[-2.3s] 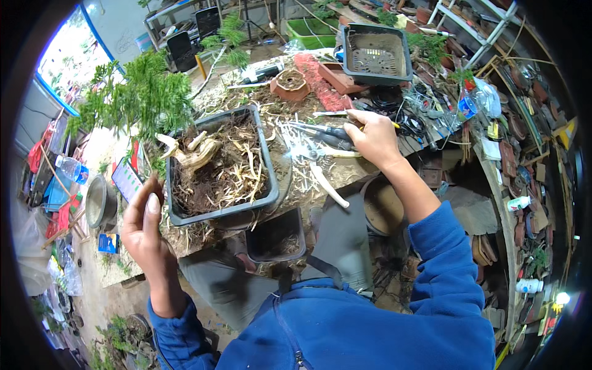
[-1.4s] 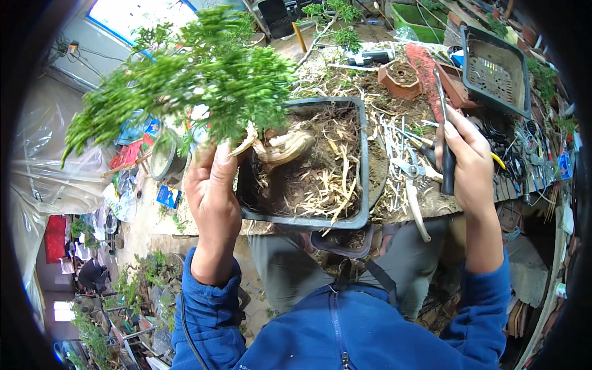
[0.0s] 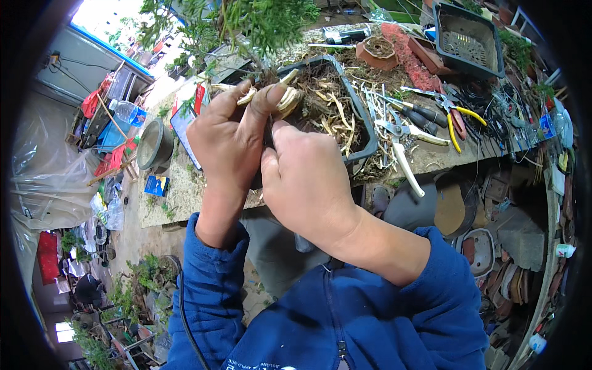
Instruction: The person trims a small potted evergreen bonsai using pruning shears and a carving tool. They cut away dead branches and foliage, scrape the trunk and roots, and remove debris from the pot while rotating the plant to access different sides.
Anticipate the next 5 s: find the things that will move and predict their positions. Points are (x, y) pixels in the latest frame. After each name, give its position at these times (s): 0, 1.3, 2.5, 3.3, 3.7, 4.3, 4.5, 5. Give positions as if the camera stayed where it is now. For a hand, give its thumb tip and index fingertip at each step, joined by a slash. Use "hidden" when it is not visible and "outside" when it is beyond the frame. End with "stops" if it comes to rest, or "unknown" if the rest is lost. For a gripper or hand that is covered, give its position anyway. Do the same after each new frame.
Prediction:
evergreen bonsai in a square plastic pot: (285, 100) (268, 102) (273, 107) (280, 101) (280, 100) (275, 103) (284, 98) (281, 102)
black-handled carving tool with a curved tip: (285, 185) (269, 170) (271, 137) (285, 183) (283, 174) (264, 162) (284, 168) (269, 158)
left hand: (278, 87)/(249, 86) (237, 93)/(238, 97) (228, 99)/(239, 104) (199, 113)/(238, 93) (233, 92)/(251, 89) (208, 82)/(242, 92) (203, 84)/(249, 82) (203, 86)/(244, 93)
right hand: (273, 157)/(275, 145) (257, 155)/(256, 123) (281, 157)/(271, 130) (273, 159)/(268, 176) (271, 138)/(271, 150) (258, 171)/(256, 145) (272, 150)/(265, 155) (264, 162)/(256, 129)

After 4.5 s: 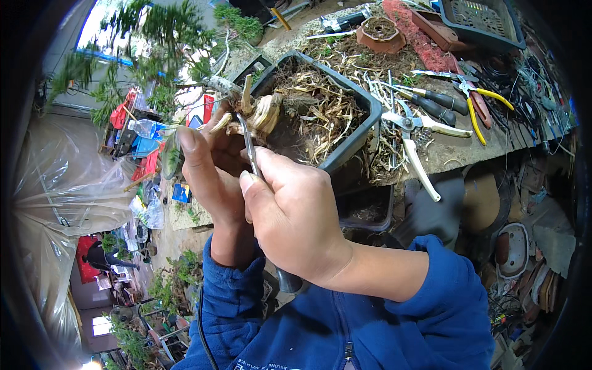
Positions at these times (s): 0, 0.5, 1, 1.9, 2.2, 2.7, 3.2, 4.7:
evergreen bonsai in a square plastic pot: (261, 113) (262, 116) (274, 105) (269, 101) (278, 107) (293, 108) (295, 88) (314, 88)
black-handled carving tool with a curved tip: (259, 190) (233, 187) (288, 210) (251, 247) (394, 202) (477, 164) (444, 45) (459, 35)
left hand: (171, 124)/(230, 99) (176, 122)/(229, 110) (239, 125)/(234, 103) (258, 123)/(252, 101) (268, 122)/(256, 101) (263, 155)/(244, 118) (308, 139)/(294, 58) (321, 113)/(309, 87)
right hand: (247, 172)/(245, 176) (232, 189)/(225, 157) (264, 166)/(255, 189) (209, 197)/(210, 169) (383, 159)/(377, 114) (486, 173)/(442, 103) (408, 19)/(387, 10) (421, 23)/(422, 14)

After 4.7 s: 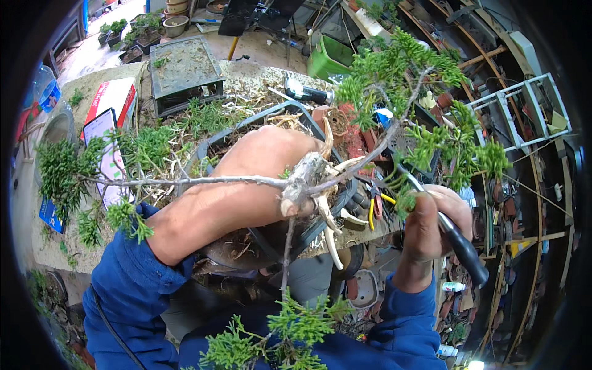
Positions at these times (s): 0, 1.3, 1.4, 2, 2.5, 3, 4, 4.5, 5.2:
black-handled carving tool with a curved tip: (442, 220) (402, 214) (406, 204) (467, 198) (396, 201) (476, 190) (488, 192) (409, 213) (488, 237)
left hand: (302, 201)/(305, 174) (307, 204)/(316, 164) (307, 203)/(315, 169) (304, 207)/(312, 171) (309, 199)/(308, 179) (309, 198)/(309, 176) (303, 198)/(308, 165) stops
right hand: (425, 196)/(432, 197) (378, 202)/(389, 196) (380, 192)/(387, 190) (467, 172)/(459, 166) (381, 210)/(380, 193) (470, 176)/(471, 178) (470, 165)/(471, 164) (370, 195)/(379, 188) (472, 209)/(474, 209)

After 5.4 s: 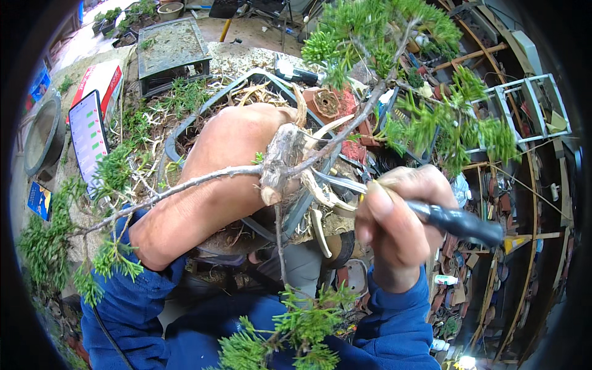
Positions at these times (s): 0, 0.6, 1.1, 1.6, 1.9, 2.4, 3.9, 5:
evergreen bonsai in a square plastic pot: (285, 153) (288, 149) (290, 153) (289, 153) (285, 150) (272, 160) (272, 164) (278, 163)
black-handled carving tool with a curved tip: (412, 208) (409, 180) (434, 270) (394, 192) (504, 147) (398, 205) (409, 176) (420, 182)
left hand: (291, 174)/(296, 138) (293, 174)/(298, 142) (293, 171)/(289, 132) (295, 176)/(291, 139) (285, 170)/(282, 142) (274, 197)/(302, 149) (274, 188)/(294, 143) (281, 192)/(301, 148)
right hand: (379, 192)/(389, 178) (352, 161)/(373, 154) (413, 239)/(431, 236) (352, 155)/(367, 156) (467, 114)/(470, 117) (386, 223)/(398, 164) (341, 195)/(321, 183) (347, 207)/(326, 179)

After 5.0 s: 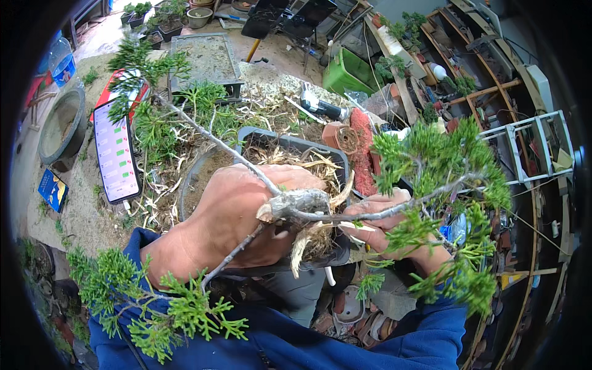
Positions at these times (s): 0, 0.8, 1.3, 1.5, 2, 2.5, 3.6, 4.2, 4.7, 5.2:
black-handled carving tool with a curved tip: (426, 227) (373, 211) (339, 258) (337, 241) (334, 238) (338, 242) (378, 254) (392, 197) (389, 207) (391, 224)
left hand: (303, 229)/(326, 193) (304, 227)/(321, 188) (296, 199)/(305, 184) (287, 202)/(300, 182) (301, 196)/(305, 176) (295, 187)/(288, 185) (303, 201)/(304, 184) (294, 214)/(305, 205) (302, 213)/(310, 206) (288, 222)/(313, 198)
right hand: (357, 244)/(341, 216) (369, 223)/(363, 197) (330, 267)/(336, 231) (336, 260)/(337, 226) (341, 260)/(337, 231) (348, 260)/(339, 229) (379, 274)/(374, 245) (385, 214)/(371, 205) (383, 231)/(369, 207) (379, 247)/(364, 212)

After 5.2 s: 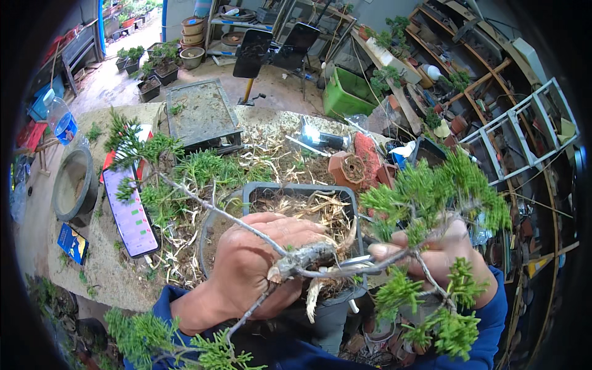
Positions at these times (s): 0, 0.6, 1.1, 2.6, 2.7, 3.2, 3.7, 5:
evergreen bonsai in a square plastic pot: (310, 254) (315, 261) (312, 254) (278, 239) (267, 247) (212, 244) (270, 252) (283, 243)
black-handled carving tool with a curved tip: (402, 252) (405, 253) (404, 252) (354, 347) (350, 345) (348, 330) (404, 324) (391, 312)
left hand: (302, 267)/(322, 243) (315, 272)/(322, 242) (311, 266)/(322, 243) (250, 272)/(245, 224) (241, 265)/(242, 229) (177, 245)/(167, 219) (259, 287)/(215, 212) (311, 266)/(259, 214)
right hand: (394, 275)/(375, 245) (404, 273)/(375, 253) (388, 265)/(380, 248) (353, 350)/(351, 338) (347, 353)/(349, 348) (341, 352)/(340, 339) (403, 329)/(397, 310) (368, 306)/(374, 305)

